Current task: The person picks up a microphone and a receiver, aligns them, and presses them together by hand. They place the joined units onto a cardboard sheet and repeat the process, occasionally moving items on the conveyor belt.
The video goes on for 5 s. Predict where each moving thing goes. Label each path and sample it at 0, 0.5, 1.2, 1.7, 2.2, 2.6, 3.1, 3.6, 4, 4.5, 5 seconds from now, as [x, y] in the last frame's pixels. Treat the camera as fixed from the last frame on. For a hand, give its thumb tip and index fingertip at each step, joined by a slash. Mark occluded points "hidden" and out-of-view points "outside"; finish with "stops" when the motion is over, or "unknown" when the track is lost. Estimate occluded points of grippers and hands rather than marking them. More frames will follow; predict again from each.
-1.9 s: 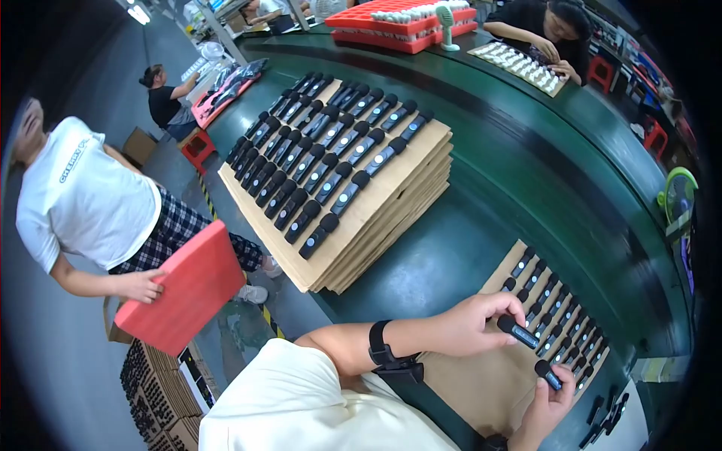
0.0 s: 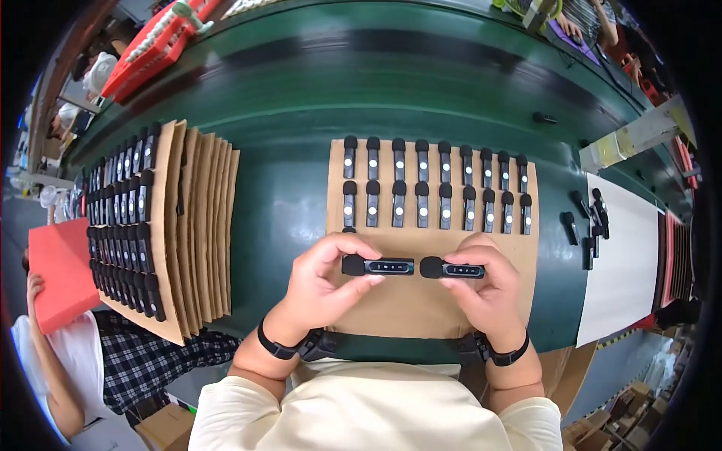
black clip-on microphone: [378, 266] [379, 274] [389, 282] [370, 301] [366, 307] [371, 314] [349, 283] [349, 271] [362, 284] [342, 291] [376, 256]
black clip-on microphone: [452, 268] [446, 274] [433, 285] [416, 304] [409, 300] [407, 295] [399, 284] [403, 282] [415, 301] [412, 279] [400, 263]
left hand: [381, 279]/[371, 255] [383, 287]/[380, 263] [389, 295]/[388, 266] [405, 315]/[405, 287] [403, 310]/[397, 288] [395, 298]/[401, 284] [389, 295]/[383, 272] [389, 292]/[386, 263] [390, 300]/[391, 259] [352, 297]/[349, 278] [369, 290]/[381, 275]
right hand: [439, 281]/[448, 262] [438, 284]/[443, 265] [436, 295]/[439, 285] [436, 308]/[437, 302] [421, 316]/[430, 305] [423, 305]/[430, 299] [535, 173]/[536, 168] [511, 219]/[509, 199] [423, 310]/[429, 287] [421, 289]/[422, 275] [412, 288]/[407, 278]

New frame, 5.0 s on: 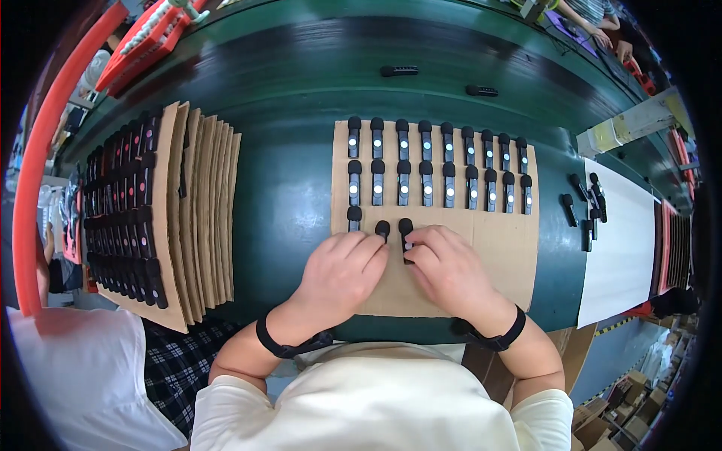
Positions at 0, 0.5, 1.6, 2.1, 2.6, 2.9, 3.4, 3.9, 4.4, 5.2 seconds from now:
black clip-on microphone: [406, 239] [401, 229] stops
black clip-on microphone: [399, 71] [399, 71] [341, 72] [350, 87] [374, 258] [380, 278] [381, 278] [404, 271] [404, 257] [387, 256]
black clip-on microphone: [482, 90] [482, 90] [431, 79] [438, 116] [469, 266] [460, 281] [455, 280] [453, 283] [447, 282] [447, 271]
left hand: [375, 267]/[388, 251] [380, 258]/[390, 241] [330, 78]/[324, 65] [343, 100]/[341, 85] [372, 270]/[370, 244] [379, 291]/[375, 265] [379, 291]/[377, 268] [399, 285]/[397, 260] [402, 277]/[400, 252] [384, 268]/[391, 251]
right hand: [418, 265]/[413, 254] [412, 259]/[405, 245] [439, 88]/[433, 71] [441, 140]/[441, 119] [447, 277]/[459, 254] [440, 286]/[451, 268] [441, 284]/[450, 266] [461, 279]/[469, 264] [463, 265]/[469, 250] [454, 268]/[457, 227]

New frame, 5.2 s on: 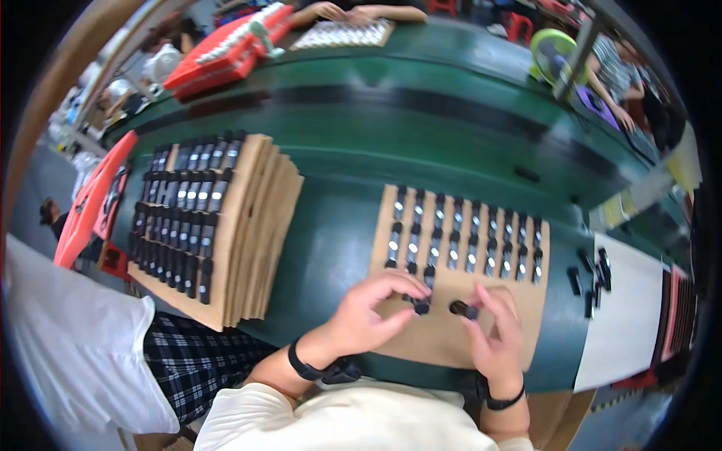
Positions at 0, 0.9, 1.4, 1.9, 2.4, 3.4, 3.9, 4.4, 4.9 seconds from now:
black clip-on microphone: [416, 302] [456, 315] [449, 289] [451, 279] [456, 282] stops
black clip-on microphone: [464, 309] [482, 309] [470, 299] [471, 287] stops
black clip-on microphone: [527, 174] [527, 174] [527, 174] [527, 174] [527, 174] [474, 176] [448, 277] [443, 289] [445, 292]
black clip-on microphone: hidden [559, 198] [559, 198] [559, 198] [559, 198] [538, 236] [498, 294] [489, 303] hidden
left hand: [411, 312]/[420, 299] [444, 320]/[457, 306] [443, 329]/[451, 318] [446, 318]/[457, 307] [443, 176]/[448, 163] [446, 187]/[454, 173] [425, 295]/[430, 271] [427, 309]/[435, 286] [428, 310]/[436, 290]
right hand: [468, 321]/[475, 286] [479, 321]/[483, 309] [471, 329]/[469, 320] [472, 319]/[471, 309] [563, 219]/[564, 202] [524, 250]/[533, 231] [479, 309]/[492, 289] [471, 320]/[483, 298] unknown

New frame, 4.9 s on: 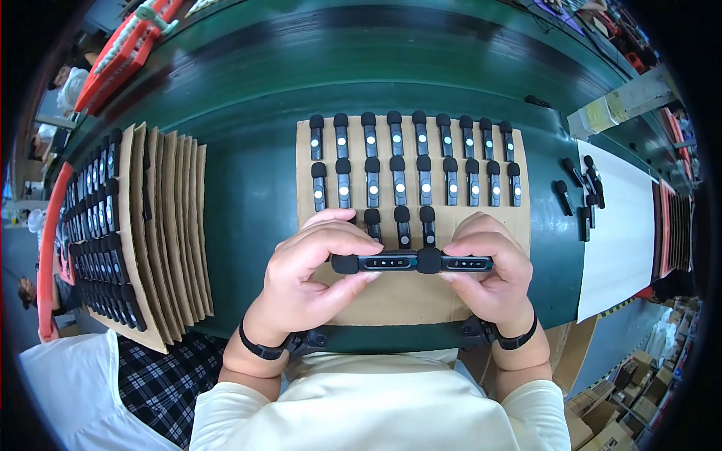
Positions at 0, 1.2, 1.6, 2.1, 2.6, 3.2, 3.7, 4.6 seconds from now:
black clip-on microphone: [375, 263] [406, 274] [407, 268] [420, 294] [422, 294] [480, 235] [476, 228] [478, 226]
black clip-on microphone: hidden [430, 270] [440, 267] [459, 244] [461, 222] stops
black clip-on microphone: [538, 101] [538, 101] [538, 101] [538, 101] [538, 101] [538, 101] [538, 101] [391, 79]
left hand: [373, 273]/[374, 248] [391, 280]/[401, 262] [388, 276]/[402, 258] [401, 300]/[419, 283] [410, 299]/[422, 283] [414, 298]/[422, 277] [413, 296]/[422, 278] [370, 80]/[363, 74]

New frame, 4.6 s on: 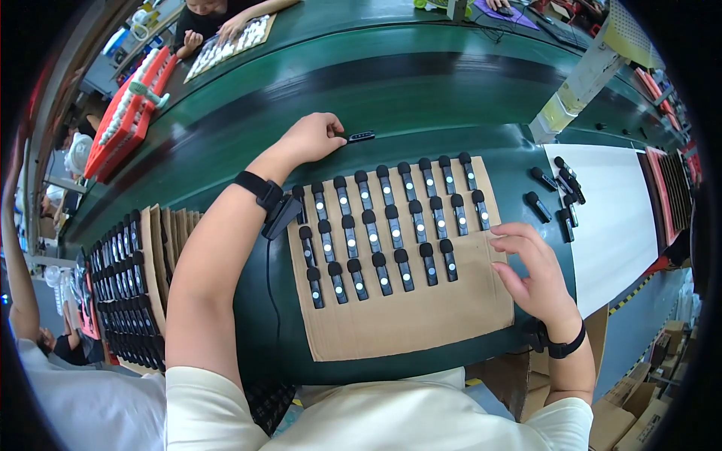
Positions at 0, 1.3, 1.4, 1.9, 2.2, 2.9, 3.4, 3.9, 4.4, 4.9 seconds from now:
black clip-on microphone: [355, 138] [371, 292] [370, 297] [363, 301] [362, 308] [355, 310] [368, 313] [453, 258] [464, 253] [459, 255]
left hand: [340, 140]/[334, 135] [365, 294]/[362, 267] [367, 296]/[363, 272] [363, 306]/[358, 284] [364, 315]/[359, 294] [368, 319]/[360, 297] [376, 319]/[372, 299] [371, 319]/[368, 299] [370, 316]/[371, 302] [368, 312]/[369, 300]
right hand: [501, 265]/[499, 247] [382, 296]/[379, 279] [377, 296]/[375, 281] [379, 305]/[376, 284] [378, 313]/[376, 295] [377, 314]/[374, 300] [380, 323]/[376, 304] [469, 274]/[472, 263] [480, 280]/[478, 275] [497, 153]/[493, 136]

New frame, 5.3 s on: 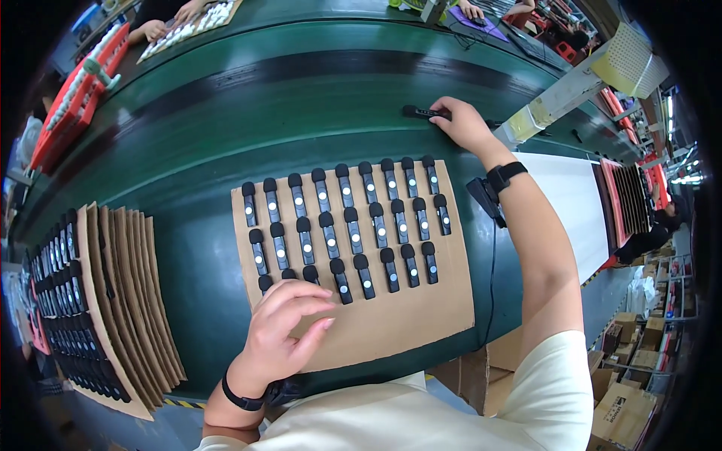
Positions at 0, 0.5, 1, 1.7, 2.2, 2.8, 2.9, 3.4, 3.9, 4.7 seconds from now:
black clip-on microphone: [424, 112] [336, 324] [323, 347] [346, 336] [447, 264] [446, 258] stops
black clip-on microphone: hidden [454, 142] [454, 142] [454, 142] [454, 142] [454, 142] [454, 142] [411, 121] [310, 259] [296, 346]
left hand: [328, 322]/[328, 307] [345, 329]/[338, 297] [344, 338]/[342, 318] [344, 330]/[343, 315] [340, 332]/[338, 321] [338, 331]/[336, 321] [338, 331]/[337, 321] [323, 321]/[327, 312] [326, 319]/[317, 295] [339, 337]/[329, 317]
right hand: [435, 120]/[433, 108] [389, 313]/[387, 288] [368, 338]/[370, 312] [372, 334]/[371, 320] [460, 281]/[463, 272] [463, 269]/[462, 260] [472, 249]/[471, 238] [433, 118]/[431, 107] [391, 238]/[378, 216] [343, 341]/[346, 311]

